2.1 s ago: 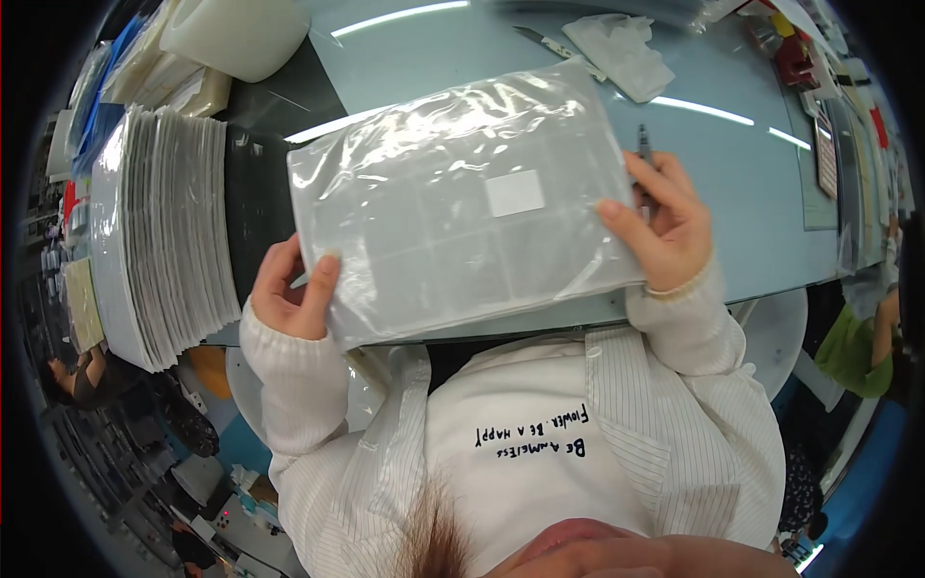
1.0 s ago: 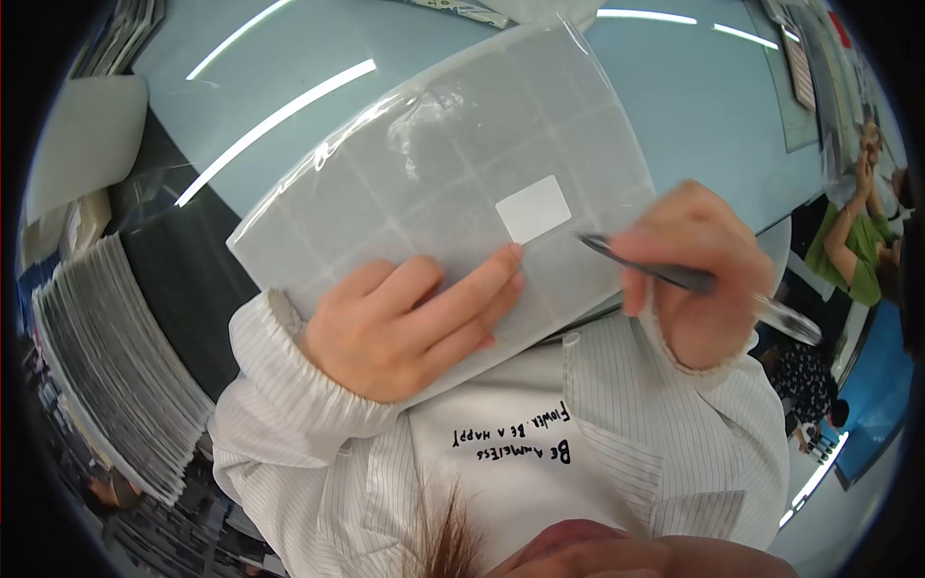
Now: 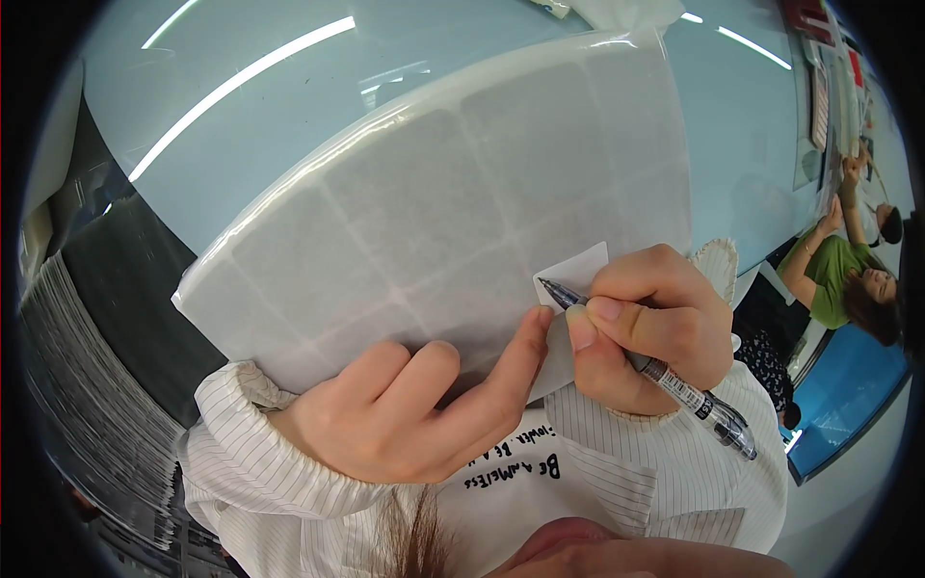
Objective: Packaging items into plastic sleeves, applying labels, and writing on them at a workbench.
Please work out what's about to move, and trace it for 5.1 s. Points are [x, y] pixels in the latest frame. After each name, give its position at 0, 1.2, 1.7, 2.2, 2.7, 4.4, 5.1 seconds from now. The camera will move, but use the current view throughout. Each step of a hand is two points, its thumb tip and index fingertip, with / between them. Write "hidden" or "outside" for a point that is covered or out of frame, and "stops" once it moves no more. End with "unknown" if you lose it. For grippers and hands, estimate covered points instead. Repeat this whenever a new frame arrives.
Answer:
translucent white sheet packet with a label: [445, 214] [452, 205] [453, 205] [456, 201] stops
black and clear pen: [649, 366] [660, 356] [667, 357] [673, 352] [703, 328] stops
left hand: [477, 374]/[490, 345] [448, 358]/[502, 352] [447, 359]/[504, 351] [443, 355]/[503, 345] [451, 356]/[520, 341] [452, 357]/[514, 342] [445, 358]/[507, 345]
right hand: [574, 319]/[606, 315] [586, 317]/[626, 303] [590, 305]/[632, 301] [595, 302]/[637, 294] [624, 285]/[667, 284] [620, 283]/[666, 290] [619, 297]/[658, 296]

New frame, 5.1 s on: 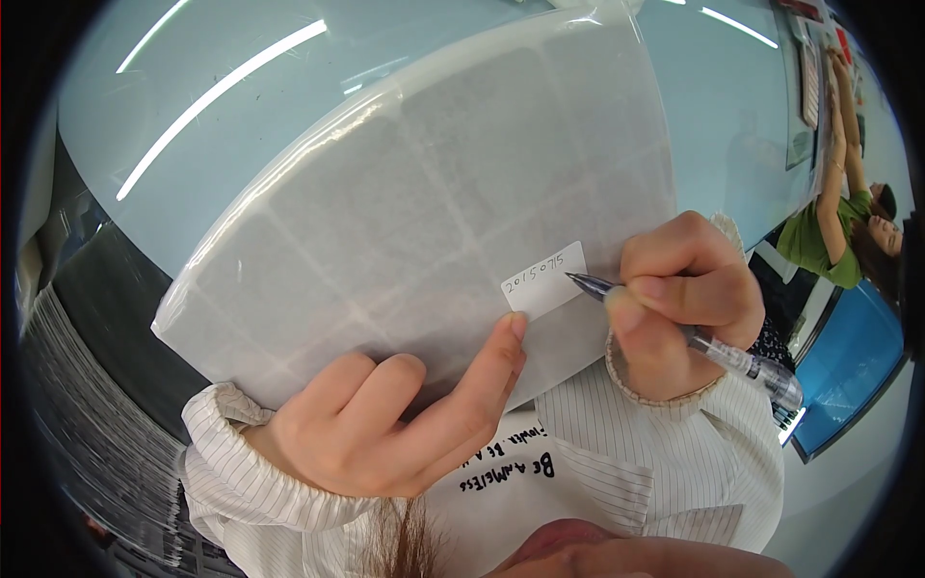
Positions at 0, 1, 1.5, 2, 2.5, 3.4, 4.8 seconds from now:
black and clear pen: [687, 335] [665, 404] [648, 399] [635, 393] [644, 390] [646, 386] [656, 384]
left hand: [424, 368]/[485, 353] [454, 364]/[489, 345] [427, 390]/[484, 344] [443, 367]/[472, 350] unknown
right hand: [601, 298]/[642, 298] [596, 387]/[644, 368] [574, 371]/[621, 358] [557, 349]/[592, 352] [564, 343]/[602, 352] [561, 337]/[596, 339] [578, 328]/[621, 338]

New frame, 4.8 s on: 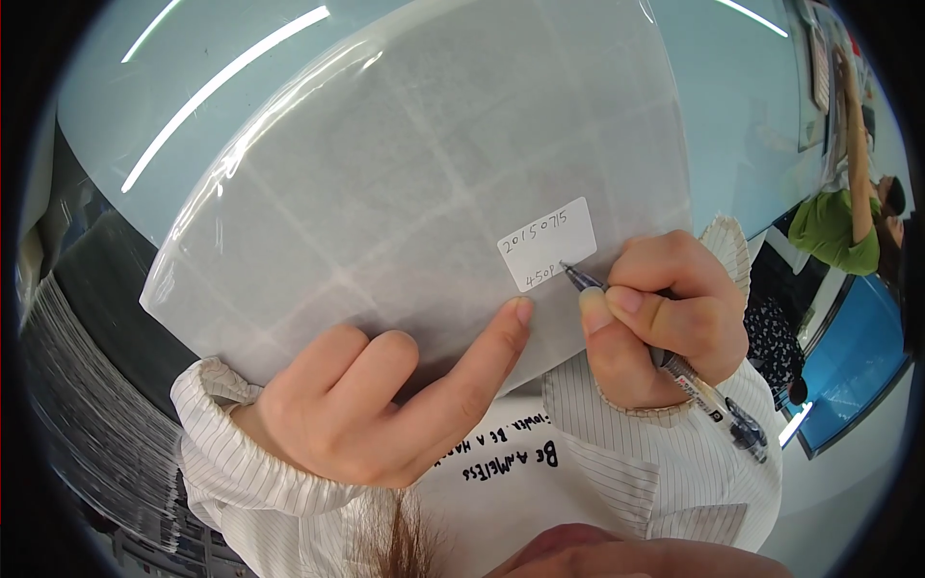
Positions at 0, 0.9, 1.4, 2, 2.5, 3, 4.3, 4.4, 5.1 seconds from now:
black and clear pen: [669, 361] [783, 306] [816, 94] [847, 92] outside outside hidden hidden hidden
right hand: [584, 300]/[631, 308] [758, 210]/[808, 199] [810, 96]/[850, 77] unknown

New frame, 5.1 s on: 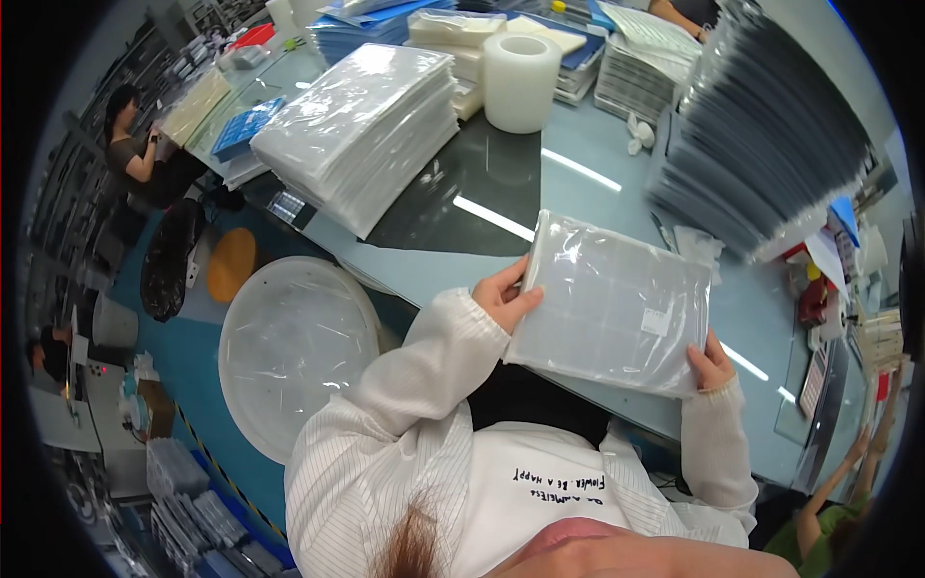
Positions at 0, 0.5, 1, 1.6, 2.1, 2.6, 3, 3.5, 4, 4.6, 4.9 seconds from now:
translucent white sheet packet with a label: [613, 303] [414, 88] [337, 92] [340, 102] [339, 109] [343, 106] [343, 106] [349, 99] [335, 102] [304, 102] [298, 108]
tall stack of white sheet packets: [364, 137] [364, 137] [364, 137] [364, 137] [364, 137] [364, 137] [369, 146] [369, 138] [359, 138] [334, 132] [327, 138]
left hand: [540, 290]/[533, 254] [306, 141]/[268, 124] [267, 143]/[226, 143] [274, 145]/[226, 135] [263, 148]/[229, 144] [260, 170]/[285, 166] [299, 105]/[326, 114] [364, 64]/[383, 79] [337, 92]/[357, 102] [264, 149]/[288, 147] [228, 213]/[259, 190]
right hand: [691, 346]/[694, 317] [537, 23]/[527, 9] [400, 25]/[397, 24] [410, 20]/[406, 20] [442, 1]/[440, 5] [469, 135]/[464, 164] [429, 134]/[431, 149] [391, 157]/[429, 159] [380, 157]/[415, 157] [373, 142]/[396, 147] [363, 239]/[401, 182]

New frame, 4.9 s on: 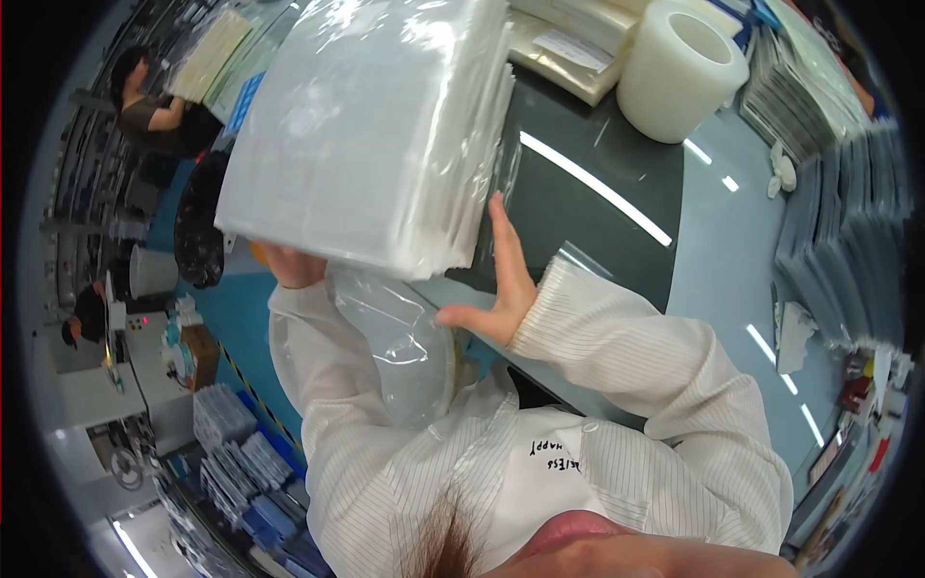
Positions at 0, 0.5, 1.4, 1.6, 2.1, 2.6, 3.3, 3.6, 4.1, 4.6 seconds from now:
translucent white sheet packet with a label: [347, 116] [343, 116] [320, 85] [320, 85] [333, 72] [342, 71] [329, 42] stops
tall stack of white sheet packets: [405, 152] [375, 169] [357, 133] [357, 133] [375, 116] [382, 105] [375, 94] stops
packet of blue BSC labels: [244, 104] [244, 104] [244, 104] [244, 104] [244, 104] [244, 104] [244, 104] [244, 104] [246, 104] [191, 201]
left hand: [265, 229]/[303, 178] [373, 228]/[353, 196] [305, 189]/[286, 172] [331, 199]/[333, 178] [333, 221]/[344, 199] [350, 204]/[352, 188] [260, 168]/[266, 166] [229, 105]/[251, 115] [239, 87]/[251, 102] [168, 248]/[179, 239]
right hand: [459, 285]/[509, 198] [451, 252]/[496, 169] [482, 153]/[506, 125] [568, 49]/[546, 55] [524, 45]/[514, 43] [521, 24]/[497, 26] [508, 228]/[523, 169] [493, 317]/[502, 250] [482, 318]/[500, 250] [482, 313]/[495, 252]

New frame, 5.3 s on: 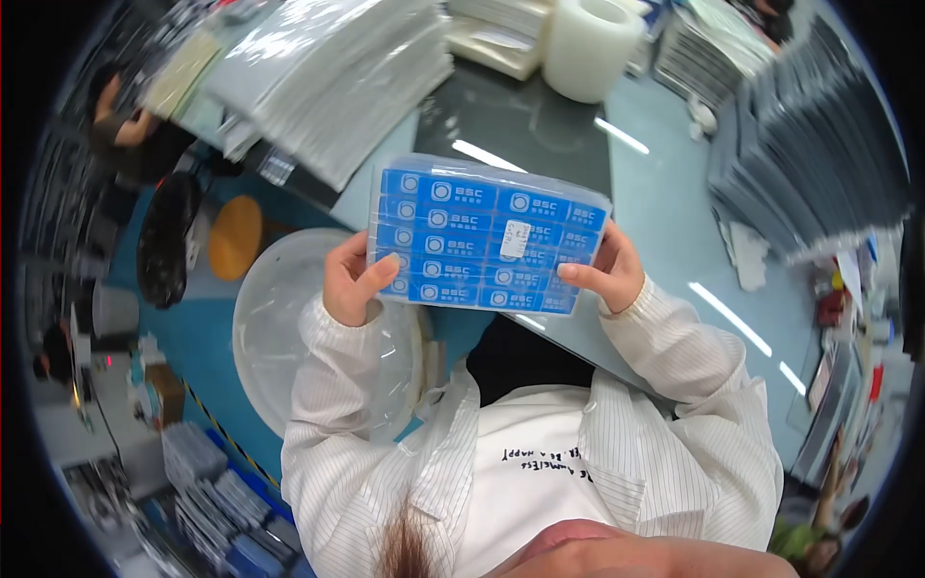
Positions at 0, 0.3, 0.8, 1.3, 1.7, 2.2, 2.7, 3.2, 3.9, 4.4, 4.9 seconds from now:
packet of blue BSC labels: [487, 238] [564, 238] [565, 254] [591, 251] [574, 240] [574, 240] [574, 240] [574, 240] [574, 240] hidden hidden
packet of black pieces with blue tabs: [238, 116] [238, 116] [238, 116] [238, 116] [238, 116] [235, 117] [223, 118] [196, 100] [156, 279] [596, 223] [569, 222]
left hand: [381, 255]/[395, 235] [491, 241]/[491, 229] [496, 269]/[484, 258] [232, 190]/[239, 192] [244, 110]/[236, 131] [236, 108]/[230, 119] [224, 108]/[228, 110] [197, 103]/[197, 114] [108, 372]/[121, 339] [442, 169]/[466, 174] [423, 158]/[428, 206]
right hand: [559, 262]/[559, 213] [634, 271]/[638, 227] [640, 261]/[630, 238] [658, 255]/[653, 249] [585, 325]/[589, 300] [549, 342]/[552, 327] [529, 350]/[509, 323] [530, 337]/[488, 309] [499, 365]/[472, 334] [688, 265]/[671, 212] [685, 271]/[685, 238]

